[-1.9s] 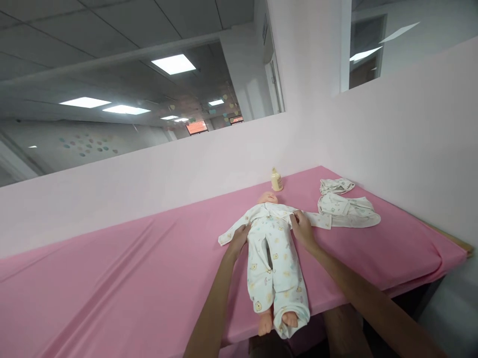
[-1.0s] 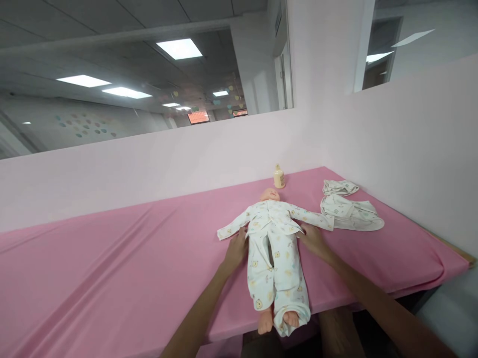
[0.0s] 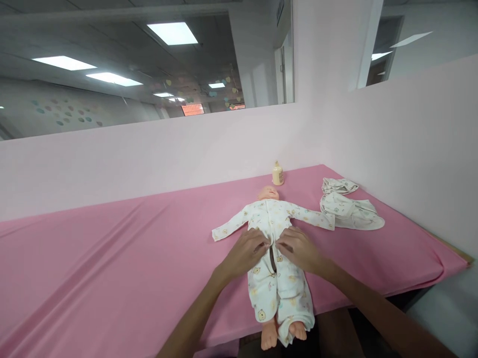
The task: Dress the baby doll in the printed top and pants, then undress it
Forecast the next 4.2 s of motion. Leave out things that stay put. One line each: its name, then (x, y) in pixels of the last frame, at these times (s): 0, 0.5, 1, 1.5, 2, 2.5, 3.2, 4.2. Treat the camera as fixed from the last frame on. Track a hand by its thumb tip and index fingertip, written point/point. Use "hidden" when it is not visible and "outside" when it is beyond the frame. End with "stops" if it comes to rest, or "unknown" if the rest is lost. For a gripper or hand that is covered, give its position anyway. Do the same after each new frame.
printed baby top: (270, 218) (269, 228) (269, 229) (270, 225) stops
left hand: (269, 244)/(268, 252) (258, 202)/(263, 205) (264, 205)/(267, 204) (267, 202)/(269, 205) (261, 202)/(261, 203) (268, 212)/(268, 203) (261, 205)/(255, 206) (265, 215)/(265, 219)
right hand: (279, 241)/(280, 250) (266, 200)/(266, 200) (266, 201)/(264, 201) (271, 199)/(275, 203) (267, 208)/(268, 206) (271, 208)/(272, 209) (267, 207)/(273, 209) (275, 212)/(279, 208)

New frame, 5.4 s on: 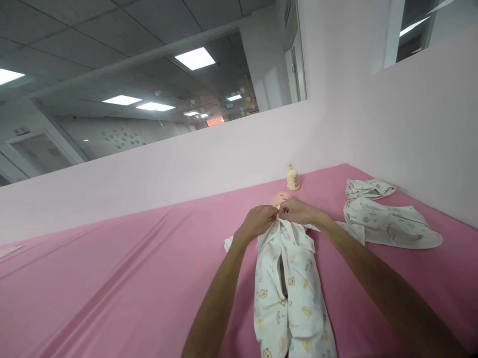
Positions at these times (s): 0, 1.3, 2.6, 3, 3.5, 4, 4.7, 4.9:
printed baby top: (284, 232) (318, 230) (257, 248) (253, 248) (253, 249) (281, 241) (323, 229) (324, 230)
baby doll: (283, 243) (283, 243) (287, 237) (289, 234) (290, 230) (285, 233) stops
left hand: (270, 218)/(270, 224) (252, 224)/(247, 220) (241, 235)/(242, 237) (239, 232)/(241, 237) (240, 233)/(239, 235) unknown
right hand: (283, 218)/(289, 218) (343, 215)/(342, 220) (265, 227)/(262, 214) (251, 235)/(249, 229) (248, 232)/(248, 225) (245, 229)/(247, 222) (343, 218)/(349, 224) (353, 224)/(348, 225)

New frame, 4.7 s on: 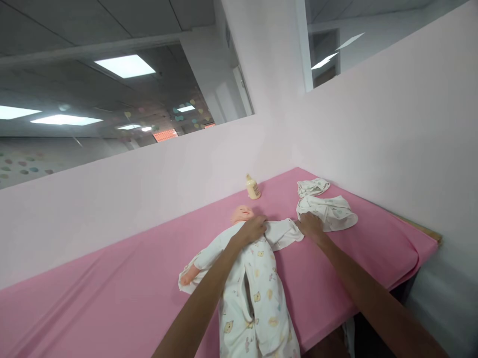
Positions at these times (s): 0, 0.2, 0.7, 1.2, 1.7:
left hand: (262, 226)/(268, 226) (264, 230)/(269, 225) (260, 231)/(266, 222) (280, 230)/(282, 229) (286, 229)/(285, 226)
right hand: (296, 218)/(302, 222) (304, 222)/(301, 223) (326, 199)/(322, 199) (286, 225)/(286, 222) (292, 220)/(292, 219)

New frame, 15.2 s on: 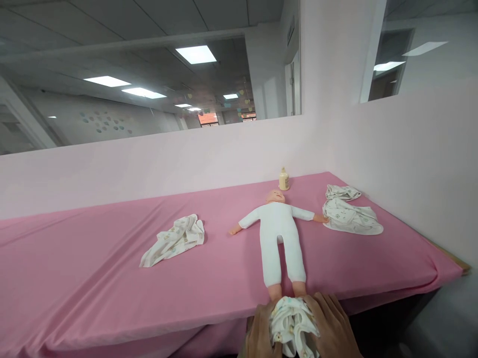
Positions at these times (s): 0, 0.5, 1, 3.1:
printed baby pants: (294, 326) (299, 343) (306, 357) outside
right hand: (312, 320)/(302, 299) outside/(314, 319) unknown

